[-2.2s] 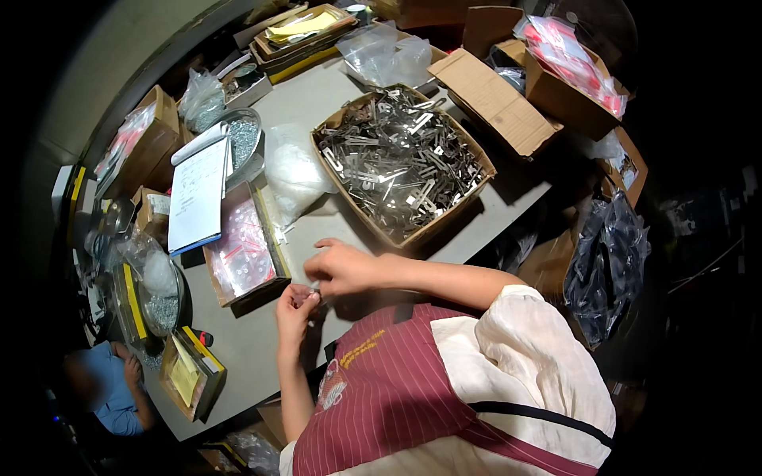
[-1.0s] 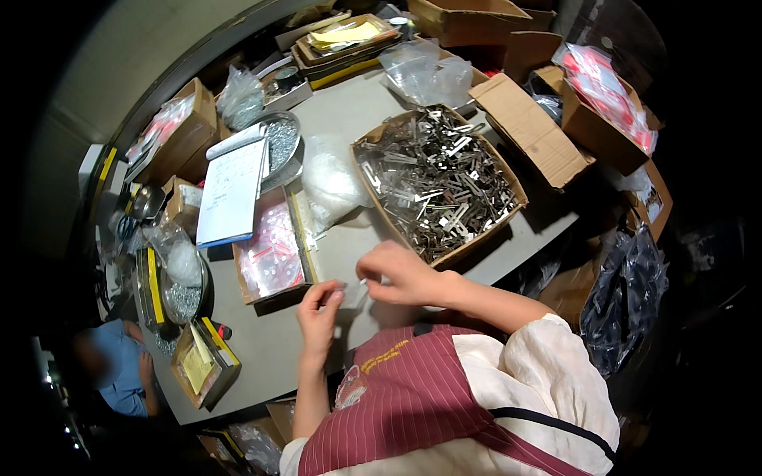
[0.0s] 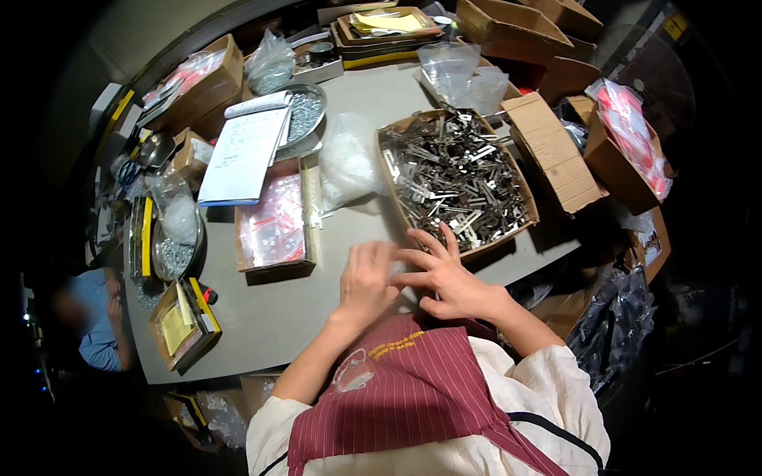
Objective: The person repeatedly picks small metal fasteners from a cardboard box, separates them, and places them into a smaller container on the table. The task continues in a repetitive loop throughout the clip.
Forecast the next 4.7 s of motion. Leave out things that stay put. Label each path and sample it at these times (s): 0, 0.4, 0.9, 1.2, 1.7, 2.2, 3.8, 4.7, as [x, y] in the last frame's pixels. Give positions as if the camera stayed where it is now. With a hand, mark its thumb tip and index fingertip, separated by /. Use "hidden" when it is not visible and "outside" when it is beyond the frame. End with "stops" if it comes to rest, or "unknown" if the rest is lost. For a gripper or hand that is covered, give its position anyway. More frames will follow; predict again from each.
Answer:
small clear zip bag: [396, 283] [392, 283] [382, 286] [384, 286] [385, 279] [407, 281] [309, 317] hidden
slotted metal bracket: hidden hidden hidden [507, 214] [528, 186] [408, 257] [313, 319] hidden
left hand: [395, 276]/[392, 253] [404, 278]/[394, 273] [394, 282]/[384, 277] [395, 284]/[386, 279] [396, 278]/[387, 272] [411, 266]/[407, 252] [294, 309]/[295, 306] [250, 374]/[259, 371]
right hand: [426, 300]/[395, 282] [468, 238]/[458, 223] [509, 218]/[510, 217] [510, 220]/[511, 216] [527, 186]/[534, 187] [413, 263]/[414, 247] [308, 308]/[311, 299] [290, 224]/[289, 210]

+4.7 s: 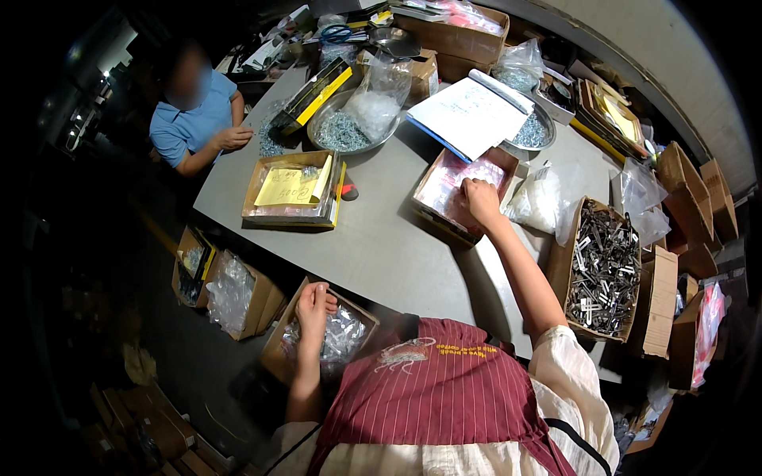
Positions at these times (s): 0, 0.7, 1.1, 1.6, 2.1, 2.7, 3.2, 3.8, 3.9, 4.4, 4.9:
small clear zip bag: hidden [466, 269] [462, 281] [455, 282] [468, 278] [496, 289] [509, 301] [502, 292] [504, 288] [533, 291] [532, 280]
slotted metal bracket: hidden hidden hidden hidden hidden hidden hidden hidden [593, 270] [560, 291] [550, 280]
left hand: [320, 284]/[329, 288] [459, 258]/[462, 252] [463, 274]/[466, 270] [452, 276]/[458, 270] [470, 275]/[467, 271] [491, 293]/[496, 279] [513, 302]/[527, 279] [509, 293]/[509, 288] [513, 292]/[510, 286] [550, 270]/[550, 268] [548, 289]/[542, 278]
right hand: [458, 199]/[466, 188] [482, 275]/[480, 265] [495, 226]/[500, 208] [500, 272]/[498, 255] [505, 281]/[506, 271] [513, 296]/[516, 281] [518, 334]/[510, 306] [588, 270]/[595, 264] [589, 274]/[596, 268] [572, 311]/[579, 304] [549, 303]/[552, 291]

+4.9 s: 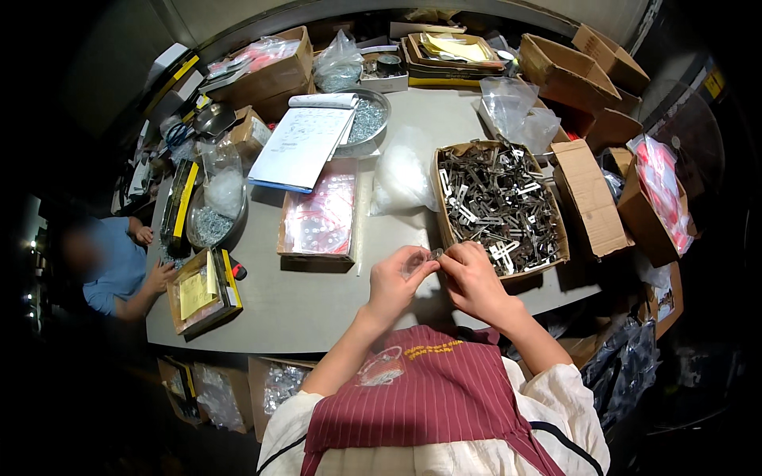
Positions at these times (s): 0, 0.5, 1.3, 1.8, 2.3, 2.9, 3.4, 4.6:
small clear zip bag: [417, 265] [407, 276] [397, 283] [371, 310] [295, 338] hidden hidden hidden
small clear zip bag: hidden hidden hidden hidden hidden [332, 217] [335, 274] [433, 290]
slotted metal bracket: [436, 255] [430, 257] [402, 282] [372, 314] [297, 340] hidden hidden hidden
left hand: [436, 265]/[427, 257] [411, 252]/[411, 249] [414, 284]/[411, 262] [361, 296]/[361, 294] [271, 337]/[275, 337] [272, 335]/[277, 334] [330, 286]/[330, 279] [435, 298]/[430, 279]
right hand: [448, 276]/[443, 265] [449, 269]/[452, 258] [424, 284]/[415, 273] [372, 301]/[373, 290] [321, 308]/[324, 301] [336, 217]/[342, 217] [383, 265]/[395, 259] [449, 292]/[448, 275]

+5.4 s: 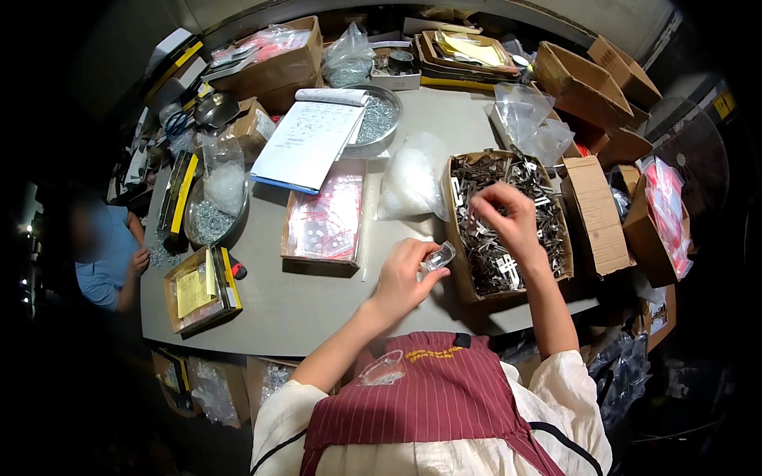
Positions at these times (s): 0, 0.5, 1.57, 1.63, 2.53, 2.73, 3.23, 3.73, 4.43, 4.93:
small clear zip bag: [437, 258] [438, 263] [382, 310] [377, 316] [281, 354] [277, 351] hidden hidden hidden hidden
small clear zip bag: hidden hidden hidden hidden hidden hidden hidden [336, 234] [364, 285] [382, 311]
slotted metal bracket: [473, 214] [448, 256] [383, 315] [376, 320] [285, 355] [281, 350] hidden hidden hidden hidden
left hand: [442, 271]/[437, 248] [446, 269]/[446, 248] [372, 293]/[368, 291] [364, 302]/[359, 300] [269, 346]/[268, 346] [261, 348]/[263, 348] [237, 370]/[248, 372] [293, 314]/[294, 306] [355, 282]/[361, 273] [380, 289]/[371, 295]
right hand: [476, 202]/[479, 202] [459, 255]/[464, 247] [386, 300]/[385, 290] [379, 304]/[377, 297] [289, 342]/[285, 339] [289, 340]/[285, 337] [325, 218]/[328, 208] [346, 229]/[337, 222] [501, 249]/[499, 235] [490, 258]/[502, 257]

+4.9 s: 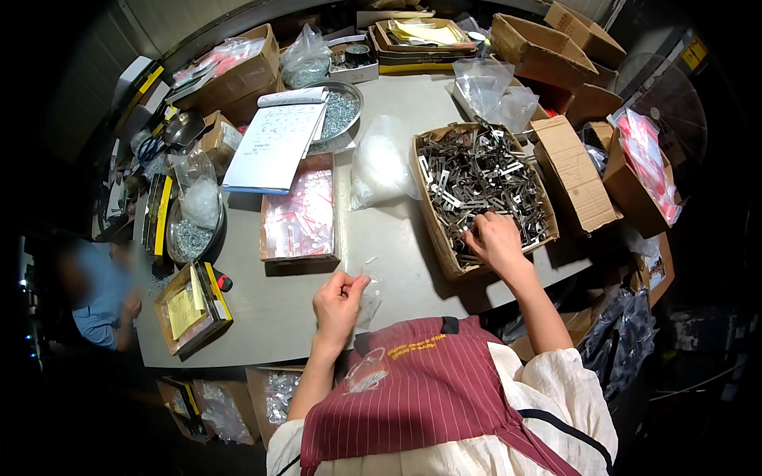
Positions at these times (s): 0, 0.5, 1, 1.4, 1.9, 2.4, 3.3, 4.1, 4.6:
small clear zip bag: [368, 302] [383, 296] [380, 298] [403, 291] [398, 296] [397, 294] [421, 273] [371, 294] [343, 315]
slotted metal bracket: hidden hidden hidden hidden [493, 228] [497, 212] [444, 269] [376, 295] [343, 318]
left hand: [362, 281]/[354, 289] [387, 282]/[386, 278] [391, 289]/[383, 288] [407, 296]/[402, 286] [402, 298]/[399, 286] [402, 298]/[399, 285] [418, 281]/[416, 268] [382, 306]/[367, 272] [359, 312]/[350, 308]
right hand: [469, 232]/[480, 229] [505, 213]/[512, 215] [494, 215]/[501, 219] [520, 219]/[522, 218] [504, 226]/[509, 230] [504, 222]/[499, 215] [464, 270]/[457, 259] [387, 297]/[380, 291] [383, 262]/[379, 254]

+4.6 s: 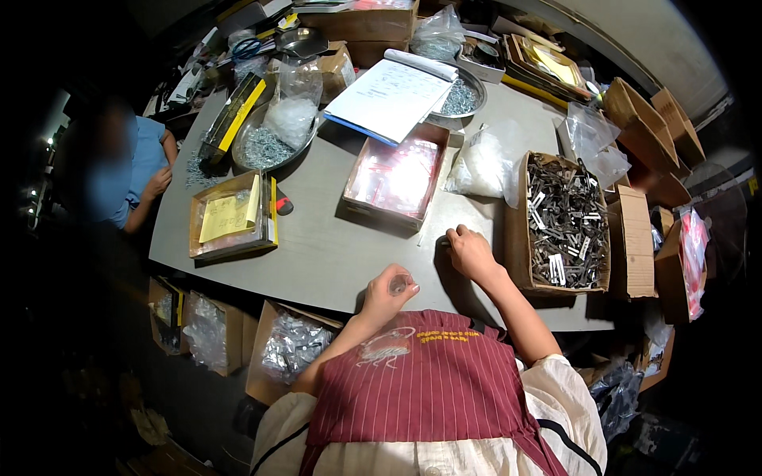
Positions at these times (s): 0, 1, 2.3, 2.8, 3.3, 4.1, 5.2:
small clear zip bag: [399, 284] [413, 263] [392, 252] [313, 315] hidden hidden hidden
small clear zip bag: hidden hidden hidden hidden [388, 231] [434, 261] [429, 261]
slotted metal bracket: [398, 287] [413, 266] [393, 262] [312, 327] hidden hidden hidden
left hand: [416, 287]/[408, 280] [424, 266]/[422, 255] [382, 240]/[385, 241] [320, 284]/[324, 291] [365, 250]/[364, 234] [440, 257]/[434, 251] [435, 261]/[431, 251]
right hand: [452, 249]/[451, 241] [431, 264]/[423, 250] [410, 252]/[413, 248] [403, 195]/[408, 185] [411, 215]/[408, 219] [471, 251]/[469, 235] [475, 183]/[472, 152]

